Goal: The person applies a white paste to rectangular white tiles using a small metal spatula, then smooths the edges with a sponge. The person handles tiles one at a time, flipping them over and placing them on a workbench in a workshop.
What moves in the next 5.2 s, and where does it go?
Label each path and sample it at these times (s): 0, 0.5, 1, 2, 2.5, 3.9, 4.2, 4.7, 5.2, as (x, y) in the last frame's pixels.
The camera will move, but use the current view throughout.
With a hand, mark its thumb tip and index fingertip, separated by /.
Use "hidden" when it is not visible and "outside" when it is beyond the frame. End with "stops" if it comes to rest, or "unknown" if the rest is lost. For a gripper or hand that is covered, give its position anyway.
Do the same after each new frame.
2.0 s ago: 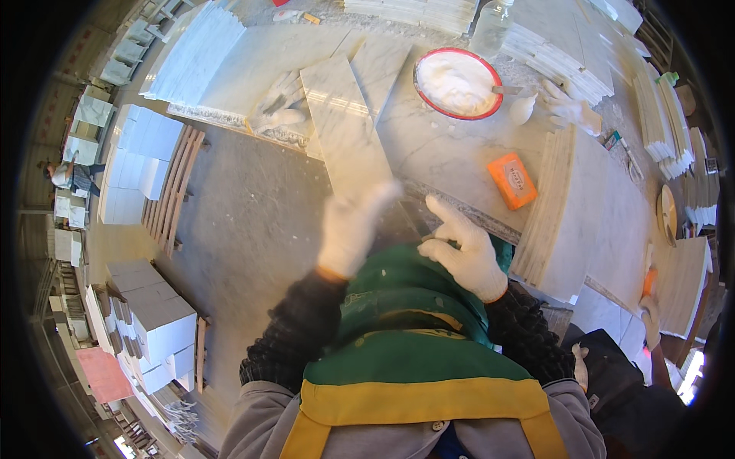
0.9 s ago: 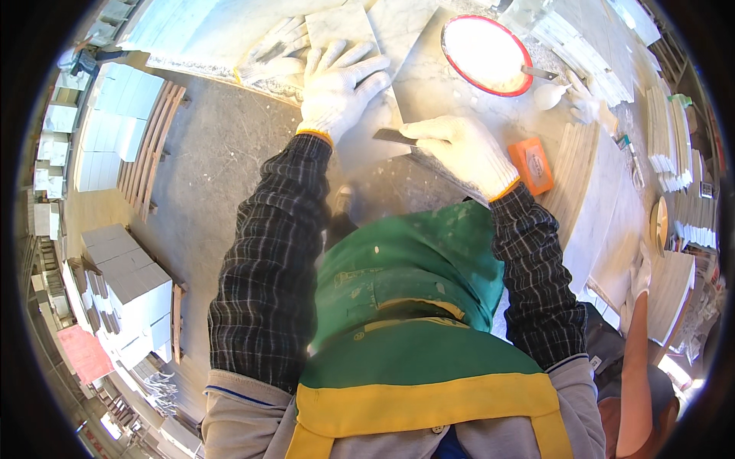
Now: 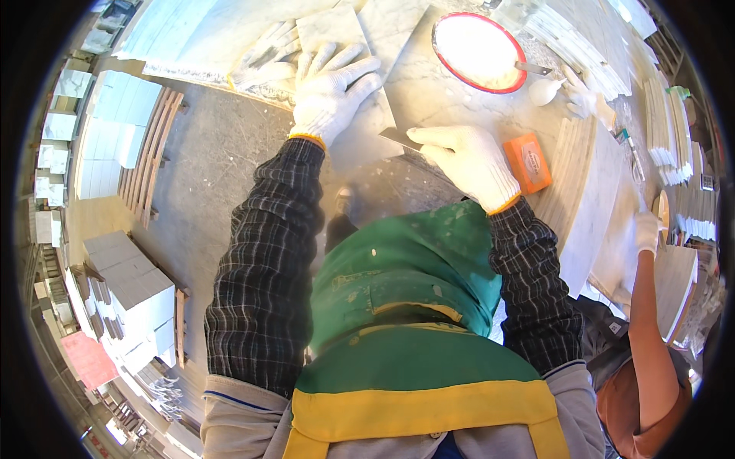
rectangular white marble tile: (346, 85) (346, 84) (346, 86) (344, 80) (347, 85) (362, 65) (356, 62) (263, 48) (304, 116)
small flat metal spatula blade: (400, 138) (395, 139) (399, 141) (461, 127) (425, 135) (396, 86) (395, 178) (459, 151) (452, 165)
left hand: (372, 80)/(371, 62) (375, 81)/(372, 63) (374, 81)/(372, 63) (397, 187)/(401, 154) (330, 165)/(334, 153) (341, 110)/(371, 105) (339, 109)/(362, 105) (286, 123)/(286, 104) (324, 150)/(298, 118)
right hand: (419, 148)/(411, 139) (420, 155)/(414, 140) (418, 160)/(414, 145) (472, 153)/(471, 131) (444, 159)/(438, 134) (431, 130)/(419, 98) (431, 201)/(415, 172) (459, 194)/(459, 144) (451, 187)/(449, 179)

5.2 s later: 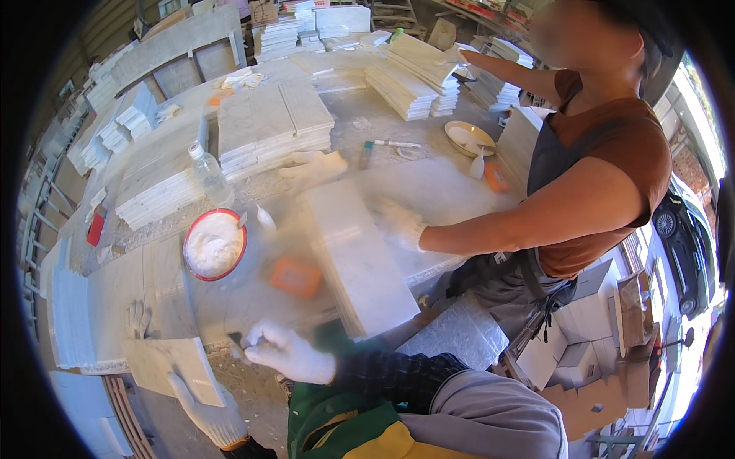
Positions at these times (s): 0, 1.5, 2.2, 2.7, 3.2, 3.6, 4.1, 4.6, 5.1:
rectangular white marble tile: (172, 367) (175, 371) (173, 372) (172, 374) (175, 375) (173, 380) (170, 386) (171, 393) (171, 395)
small flat metal spatula blade: (239, 340) (200, 337) (194, 351) (203, 389) (219, 312) (221, 318) (222, 323) (230, 311) hidden
left hand: (194, 379)/(173, 370) (177, 378)/(182, 359) (174, 377)/(180, 357) (167, 382)/(180, 363) (192, 384)/(183, 370) (202, 389)/(175, 377) (198, 401)/(164, 390) (195, 399)/(178, 386) (179, 401)/(186, 383)
right hand: (248, 352)/(247, 347) (220, 353)/(212, 344) (222, 373)/(211, 365) (227, 378)/(217, 375) (226, 330)/(224, 318) (234, 322)/(224, 286) (232, 335)/(230, 344) (241, 319)/(235, 297) (234, 277)/(229, 262)

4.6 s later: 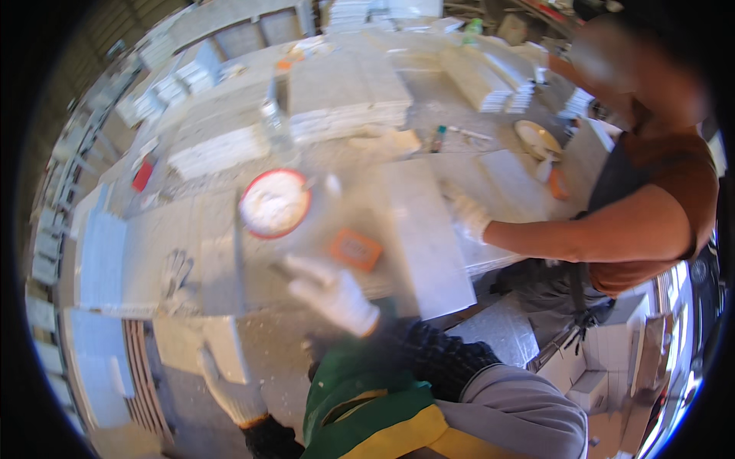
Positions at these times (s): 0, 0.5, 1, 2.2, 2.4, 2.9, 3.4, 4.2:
rectangular white marble tile: (199, 347) (200, 349) (197, 352) (192, 350) (186, 350) (190, 361) (191, 353) (190, 342)
left hand: (224, 355)/(207, 340) (207, 356)/(218, 338) (202, 359)/(213, 343) (216, 359)/(214, 341) (216, 359)/(210, 345) (220, 368)/(213, 355) (219, 361)/(213, 347) (202, 349)/(206, 330)
right hand: (294, 282)/(291, 259) (290, 238)/(288, 223) (295, 279)/(292, 252) (265, 336)/(252, 311) (266, 329)/(255, 312) (264, 333)/(259, 329) (289, 329)/(267, 314) (340, 262)/(332, 236)

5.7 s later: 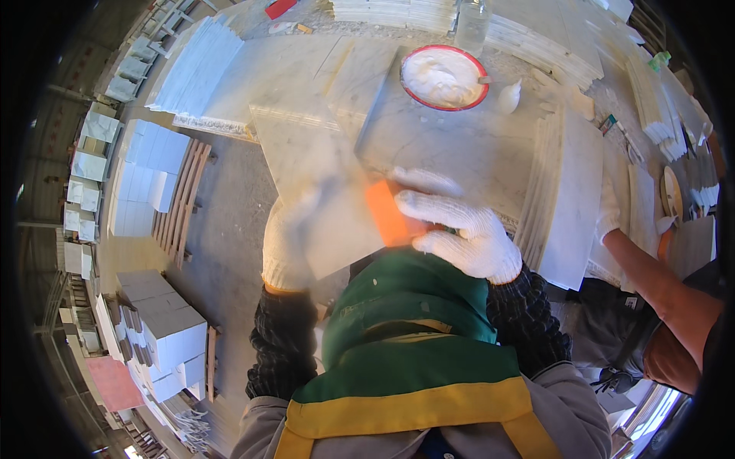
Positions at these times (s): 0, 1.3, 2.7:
rectangular white marble tile: (316, 184) (291, 147) (290, 151)
orange sponge block: (396, 212) (488, 157) (497, 165)
left hand: (311, 193)/(326, 173) (303, 175)/(304, 152) (325, 188)/(318, 166)
right hand: (416, 240)/(395, 196) (477, 172)/(482, 144) (426, 193)/(417, 173)

